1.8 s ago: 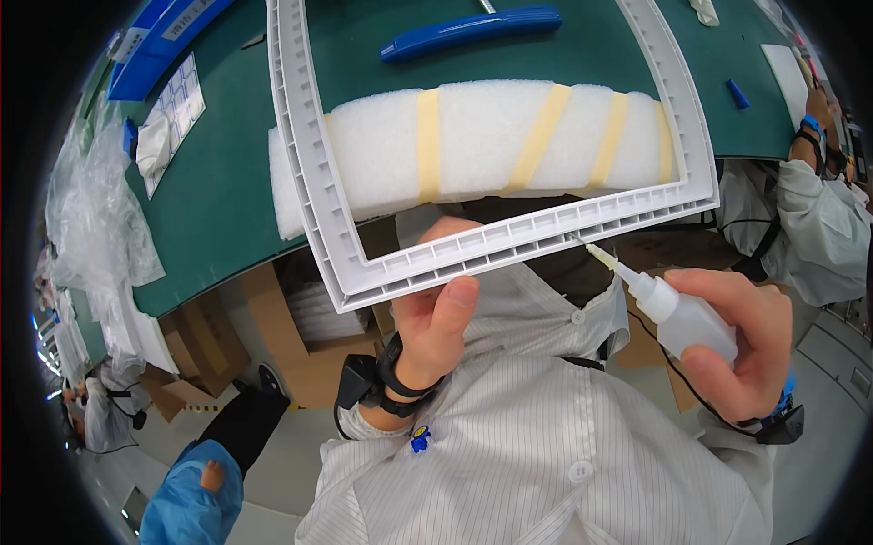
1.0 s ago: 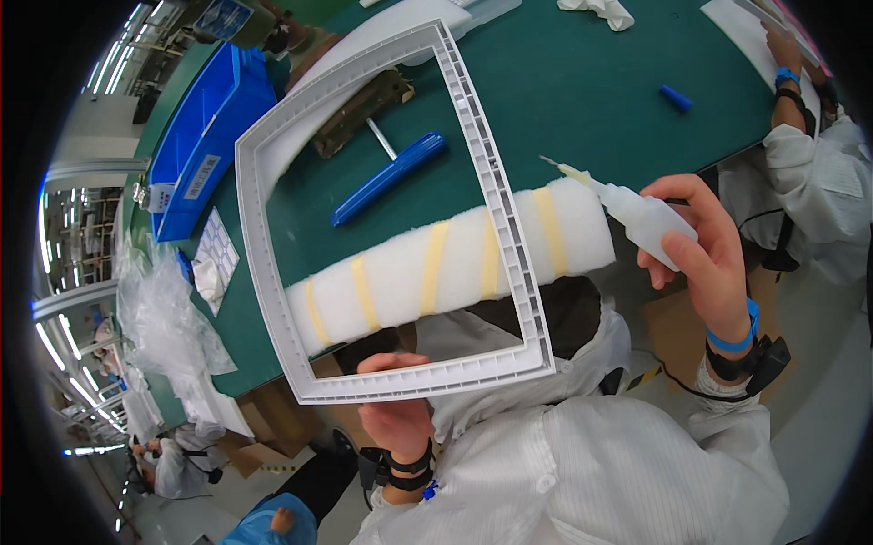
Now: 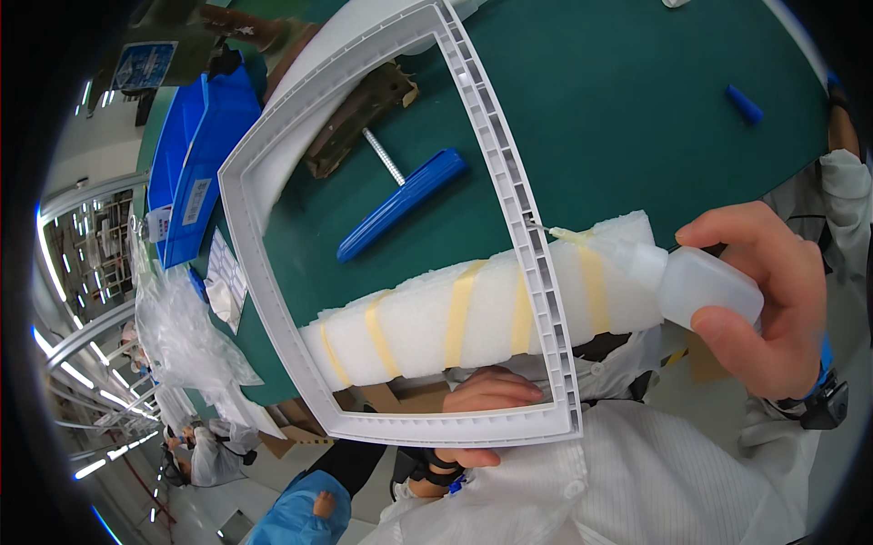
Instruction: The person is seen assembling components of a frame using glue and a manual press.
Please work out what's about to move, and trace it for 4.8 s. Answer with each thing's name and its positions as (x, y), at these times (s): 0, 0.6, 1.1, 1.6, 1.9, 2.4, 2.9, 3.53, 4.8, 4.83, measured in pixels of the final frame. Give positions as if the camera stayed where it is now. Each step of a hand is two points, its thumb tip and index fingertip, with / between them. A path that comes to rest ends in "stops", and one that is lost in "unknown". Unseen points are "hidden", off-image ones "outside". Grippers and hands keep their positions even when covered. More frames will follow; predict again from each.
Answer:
white rectangular plastic frame: (398, 238) (395, 239) (393, 240) (381, 250) (369, 272) (346, 344) (381, 334) (381, 341) stops
translucent glue bottle: (693, 283) (693, 273) (690, 272) (696, 246) (687, 183) (745, 217) (691, 361) (693, 382) (718, 447) (718, 447)
left hand: (495, 465)/(523, 407) (490, 469)/(520, 405) (486, 470)/(518, 402) (432, 443)/(438, 368) (391, 402)/(395, 396) (326, 463)/(328, 460) (318, 478)/(326, 473) stops
right hand: (715, 317)/(697, 231) (718, 313)/(697, 215) (714, 308)/(692, 214) (712, 273)/(687, 207) (716, 201)/(681, 159) (781, 232)/(732, 171) (722, 378)/(690, 310) (719, 403)/(695, 329) (707, 464)/(728, 426) (707, 464)/(727, 428)

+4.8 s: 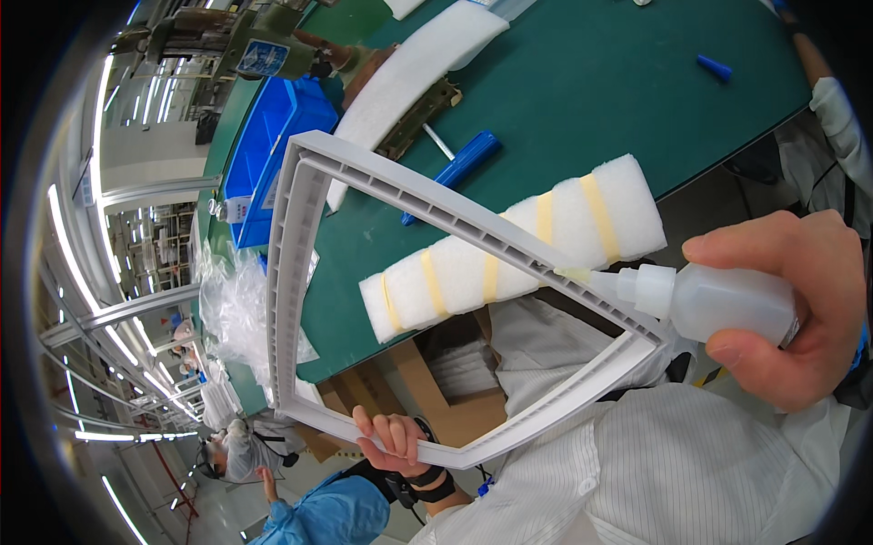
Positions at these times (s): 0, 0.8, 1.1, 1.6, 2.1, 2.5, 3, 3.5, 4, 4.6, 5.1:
white rectangular plastic frame: (436, 313) (437, 314) (434, 317) (437, 314) (440, 302) (461, 317) (458, 352) (460, 352) (469, 353) stops
translucent glue bottle: (716, 300) (716, 310) (699, 310) (700, 318) (665, 293) (425, 453) (317, 470) (359, 449) (356, 435) (372, 417) (439, 386)
left hand: (356, 438)/(367, 433) (355, 436)/(367, 432) (356, 438)/(367, 433) (356, 436)/(367, 432) (364, 433)/(374, 428) (380, 438)/(384, 427) (393, 439)/(385, 427) (396, 442)/(386, 429) (400, 443)/(390, 430) (400, 442)/(393, 427) (401, 440)/(394, 424)
right hand: (717, 334)/(709, 264) (709, 339)/(703, 267) (701, 341)/(692, 269) (700, 346)/(693, 274) (718, 296)/(702, 216) (718, 272)/(665, 198) (635, 335)/(590, 225) (647, 314)/(603, 220) (646, 325)/(601, 212) (645, 339)/(590, 215) (609, 381)/(547, 243)

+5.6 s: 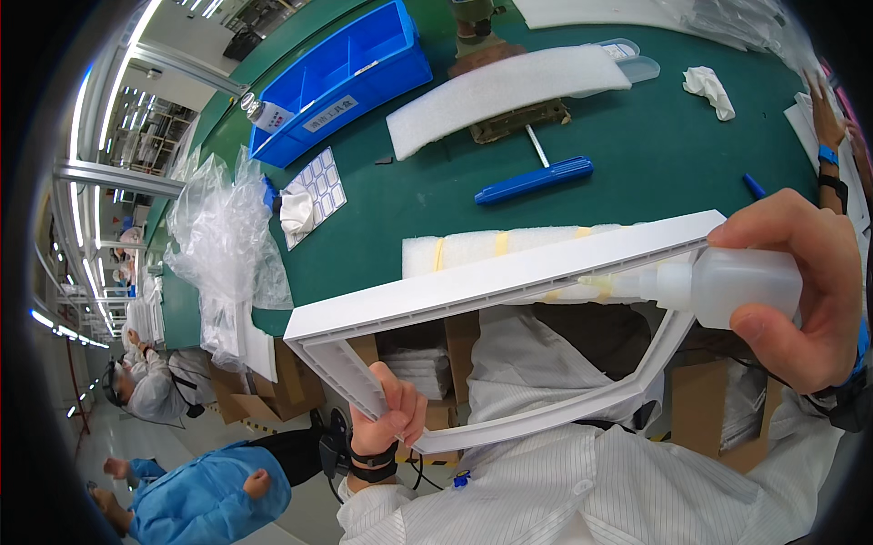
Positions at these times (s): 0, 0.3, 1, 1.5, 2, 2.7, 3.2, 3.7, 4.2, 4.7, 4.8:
white rectangular plastic frame: (505, 341) (503, 340) (510, 322) (514, 286) (524, 281) (631, 280) (695, 303) (690, 298) (763, 211) (771, 164) (770, 162)
translucent glue bottle: (730, 286) (725, 283) (690, 184) (659, 41) stops
white foam block with yellow tape: (535, 262) (535, 262) (535, 262) (535, 262) (535, 262) (535, 262) (535, 262) (535, 262) (535, 262) (573, 263) (576, 262)
left hand: (404, 418)/(388, 402) (402, 418)/(388, 401) (399, 388)/(392, 380) (380, 347)/(381, 351) (382, 327)/(385, 340) (403, 292)/(494, 334) (517, 271)/(599, 323) (540, 248)/(631, 293) (437, 259)/(471, 223) (472, 296)/(501, 228) (471, 288)/(499, 223)
right hand: (742, 323)/(735, 241) (739, 319)/(731, 236) (725, 193)/(686, 173) (663, 52)/(663, 44) (647, 54)/(655, 45) (808, 251)/(779, 217) (829, 305)/(807, 297) (800, 287)/(776, 265) (839, 286)/(823, 267) (839, 250)/(824, 239) (838, 246)/(822, 236)

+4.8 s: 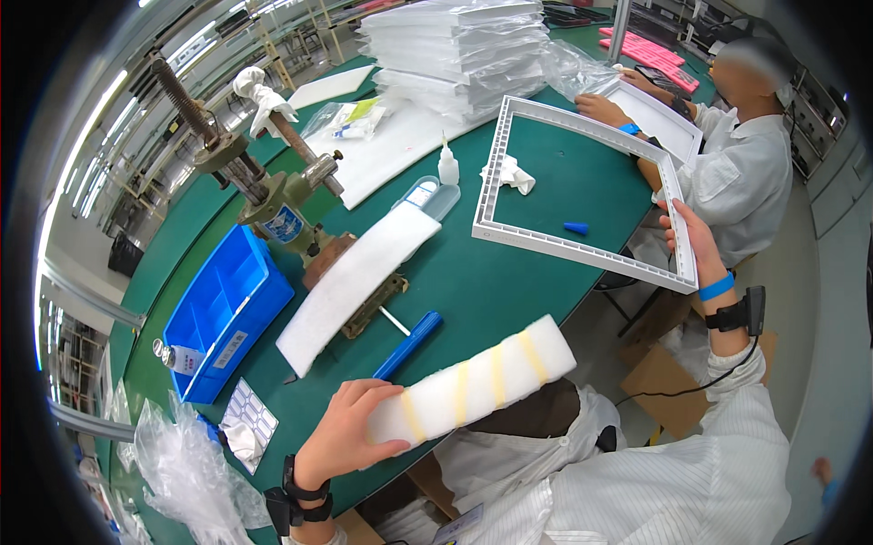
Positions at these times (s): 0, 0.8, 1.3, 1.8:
white rectangular plastic frame: (584, 191) (578, 200) (566, 204) (566, 207)
white foam block with yellow tape: (471, 387) (445, 401) stops
left hand: (406, 449)/(398, 395) (387, 457)/(373, 412) stops
right hand: (676, 200)/(660, 205) (661, 199)/(654, 207) (649, 212)/(641, 219) (644, 217)/(638, 222)

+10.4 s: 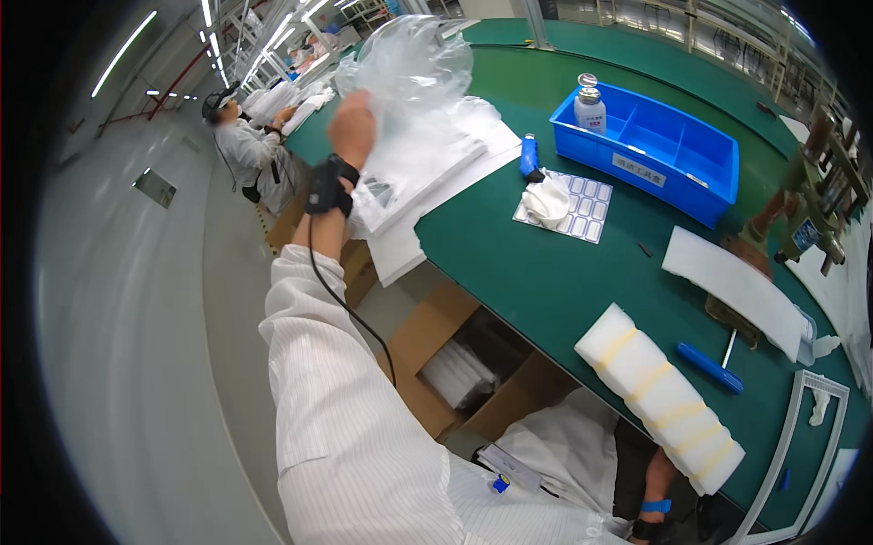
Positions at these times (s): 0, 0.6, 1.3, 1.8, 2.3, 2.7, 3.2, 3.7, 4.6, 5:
bunch of crumpled clear plastic bags: (406, 79) (426, 118) (457, 116) (462, 137) (444, 131) stops
small white foam scrap: (396, 255) (396, 255) (396, 255) (396, 255) (396, 255) (380, 343) (298, 221) hidden hidden hidden
left hand: (365, 106)/(364, 92) (424, 160)/(415, 146) (434, 122)/(424, 117) (423, 129)/(405, 108) (424, 352)/(412, 337) (440, 360)/(424, 341) (337, 247)/(321, 232) (397, 182)/(388, 169) (484, 332)/(482, 332) (480, 382)/(477, 381)
right hand: (658, 445)/(671, 433) (659, 437)/(671, 427) (661, 439)/(673, 429) (668, 448)/(678, 439) (666, 440)/(679, 435) (671, 428)/(687, 426) (660, 419)/(675, 411) (646, 425)/(660, 414) (651, 423)/(664, 413) (653, 447)/(666, 437)

